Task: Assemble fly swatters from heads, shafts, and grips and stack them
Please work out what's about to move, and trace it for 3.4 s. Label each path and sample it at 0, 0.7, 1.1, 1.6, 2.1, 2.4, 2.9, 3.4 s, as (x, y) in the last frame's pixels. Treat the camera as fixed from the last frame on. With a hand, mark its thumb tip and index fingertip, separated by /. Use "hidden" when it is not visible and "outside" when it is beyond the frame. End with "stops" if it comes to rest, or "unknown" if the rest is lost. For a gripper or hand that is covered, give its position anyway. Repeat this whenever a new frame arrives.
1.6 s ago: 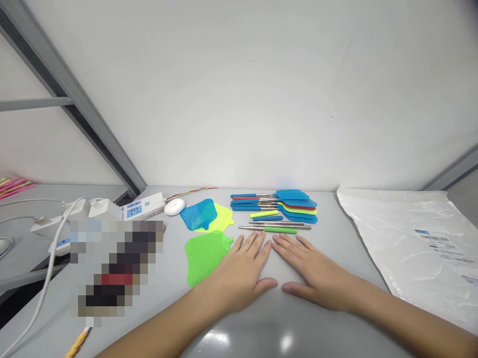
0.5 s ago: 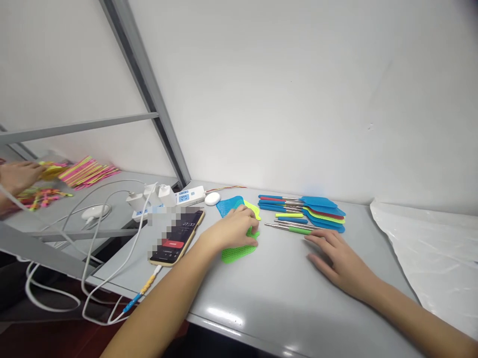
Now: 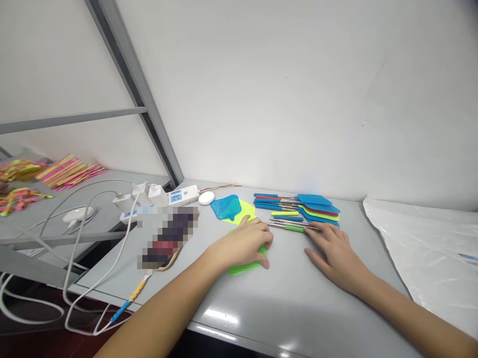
green mesh swatter head: (243, 266) (253, 268) (250, 261) (249, 267) (263, 274) (267, 274) stops
telescopic metal shaft with green grip: (290, 227) (297, 230) (296, 234) (303, 236) (313, 238) stops
left hand: (272, 271)/(265, 252) (280, 264)/(270, 254) (276, 252)/(267, 239) (278, 262)/(267, 247) (291, 263)/(283, 252) (295, 262)/(288, 256) stops
right hand: (309, 249)/(304, 231) (312, 245)/(309, 237) (315, 241)/(314, 244) (329, 227)/(328, 239) (337, 219)/(333, 231) stops

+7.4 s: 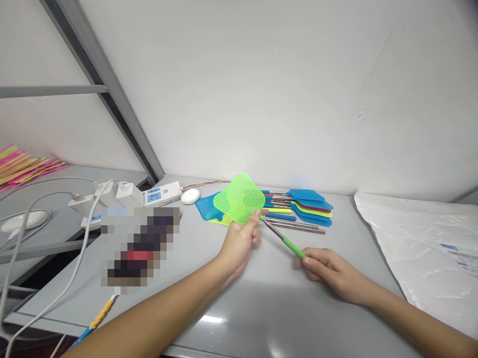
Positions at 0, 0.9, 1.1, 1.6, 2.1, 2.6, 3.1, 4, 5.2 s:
green mesh swatter head: (240, 199) (246, 196) (246, 195) (244, 197) (247, 198) (237, 208) (241, 207) (244, 209) (235, 209)
telescopic metal shaft with green grip: (285, 240) (289, 246) (289, 246) (288, 247) (289, 248) (294, 234) (299, 227) (298, 233) (288, 235)
left hand: (260, 211)/(268, 222) (264, 214)/(277, 222) (256, 211)/(276, 221) (251, 207)/(269, 220) (240, 204)/(272, 220) (218, 195)/(251, 197) (225, 191)/(239, 193) (232, 194)/(244, 195) (264, 215)/(277, 221)
right hand: (305, 260)/(300, 273) (300, 263)/(309, 282) (300, 265)/(308, 282) (299, 265)/(309, 283) (300, 269)/(309, 284) (306, 249)/(301, 246) (314, 239)/(309, 234) (311, 248)/(303, 241) (303, 249)/(294, 243)

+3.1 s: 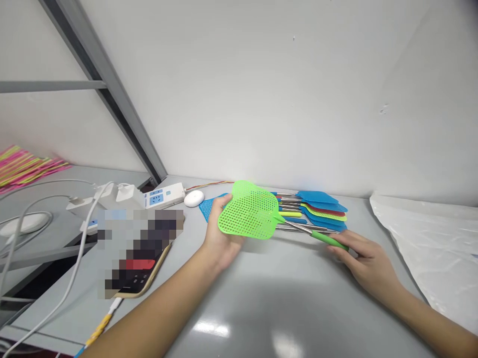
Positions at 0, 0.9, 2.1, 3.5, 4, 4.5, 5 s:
green mesh swatter head: (250, 212) (252, 213) (242, 214) (203, 188) (198, 182) (192, 190) (188, 187)
telescopic metal shaft with green grip: (312, 233) (311, 240) (300, 242) (289, 234) (283, 235) (291, 244) (288, 238)
left hand: (232, 195)/(247, 196) (239, 198)/(251, 198) (275, 222)/(288, 228) (258, 207)/(267, 214) (250, 203)/(262, 214) (285, 226)/(301, 243) (275, 218)/(282, 246)
right hand: (329, 247)/(323, 242) (327, 257)/(317, 249) (317, 259)/(306, 250) (325, 260)/(329, 269) (322, 268)/(337, 279) (324, 269)/(338, 278) (325, 264)/(328, 270)

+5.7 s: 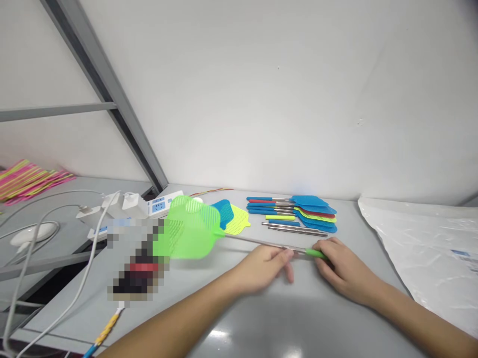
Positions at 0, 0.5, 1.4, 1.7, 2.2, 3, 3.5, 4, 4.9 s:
green mesh swatter head: (188, 229) (203, 245) (197, 259) (199, 257) (189, 239) (163, 227) (153, 236) (151, 231) (149, 233)
telescopic metal shaft with green grip: (288, 249) (285, 252) (292, 254) (293, 256) (289, 245) (276, 242) (281, 248) (277, 241) (295, 251)
left hand: (293, 251)/(298, 277) (306, 288)/(305, 294) (288, 258)/(281, 255) (284, 261)/(279, 263) (272, 249)/(270, 250) (261, 243)/(261, 245) (269, 249)/(271, 252) (272, 243)/(264, 245) (282, 251)/(282, 253)
right hand: (317, 260)/(317, 263) (311, 258)/(327, 264) (313, 260)/(329, 264) (313, 262)/(312, 258) (317, 253)/(325, 256) (311, 251)/(322, 258) (310, 255)/(319, 259) (314, 249)/(321, 253) (306, 255)/(312, 258)

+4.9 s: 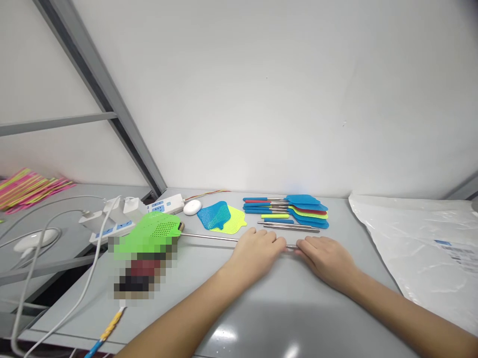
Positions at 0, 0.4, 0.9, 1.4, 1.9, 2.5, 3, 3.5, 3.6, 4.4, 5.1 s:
green mesh swatter head: (149, 234) (144, 227) (156, 229) (148, 223) (138, 215) (140, 219) (161, 212) (121, 212) (119, 212) (118, 203) (97, 191)
telescopic metal shaft with green grip: (288, 247) (279, 239) (287, 243) (280, 240) (283, 237) (282, 237) (292, 225) (280, 230) (278, 230) (280, 228) (259, 220)
left hand: (276, 247)/(276, 249) (272, 240)/(265, 241) (273, 243)/(274, 245) (278, 244)/(267, 243) (269, 235)/(271, 238) (277, 238)/(266, 238) (266, 225)/(269, 222) (273, 231)/(271, 233) (271, 231)/(269, 232) (274, 228)/(271, 229) (253, 218)/(247, 222)
right hand: (298, 251)/(305, 254) (300, 243)/(305, 246) (299, 247)/(300, 247) (299, 246)/(301, 246) (300, 244)/(306, 246) (312, 244)/(322, 249) (326, 231)/(342, 236) (309, 238)/(316, 243) (308, 238)/(315, 243) (312, 237)/(315, 240) (325, 230)/(331, 239)

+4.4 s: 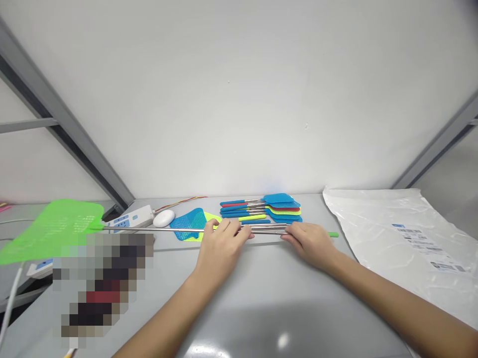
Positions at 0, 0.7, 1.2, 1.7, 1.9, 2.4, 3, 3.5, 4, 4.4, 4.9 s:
green mesh swatter head: (54, 229) (19, 218) (18, 225) (36, 205) (41, 207) (43, 206) (43, 215) (37, 230) (52, 223) (37, 222) (27, 195)
telescopic metal shaft with green grip: (255, 231) (234, 225) (250, 232) (248, 231) (244, 230) (237, 226) (236, 225) (249, 231) (231, 224) (227, 220) (220, 211)
left hand: (248, 232)/(246, 233) (225, 225)/(219, 229) (245, 232)/(239, 233) (240, 231)/(234, 235) (238, 230)/(231, 234) (228, 225)/(223, 229) (227, 225)/(222, 228) (243, 232)/(237, 236) (222, 224)/(214, 230) (214, 220)/(208, 225) (188, 211)/(189, 213)
right hand: (286, 236)/(290, 239) (298, 227)/(304, 236) (295, 231)/(302, 239) (291, 233)/(297, 241) (294, 231)/(300, 238) (300, 226)/(307, 234) (304, 219)/(313, 229) (293, 230)/(302, 238) (302, 222)/(310, 229) (306, 218)/(312, 225) (311, 216)/(319, 222)

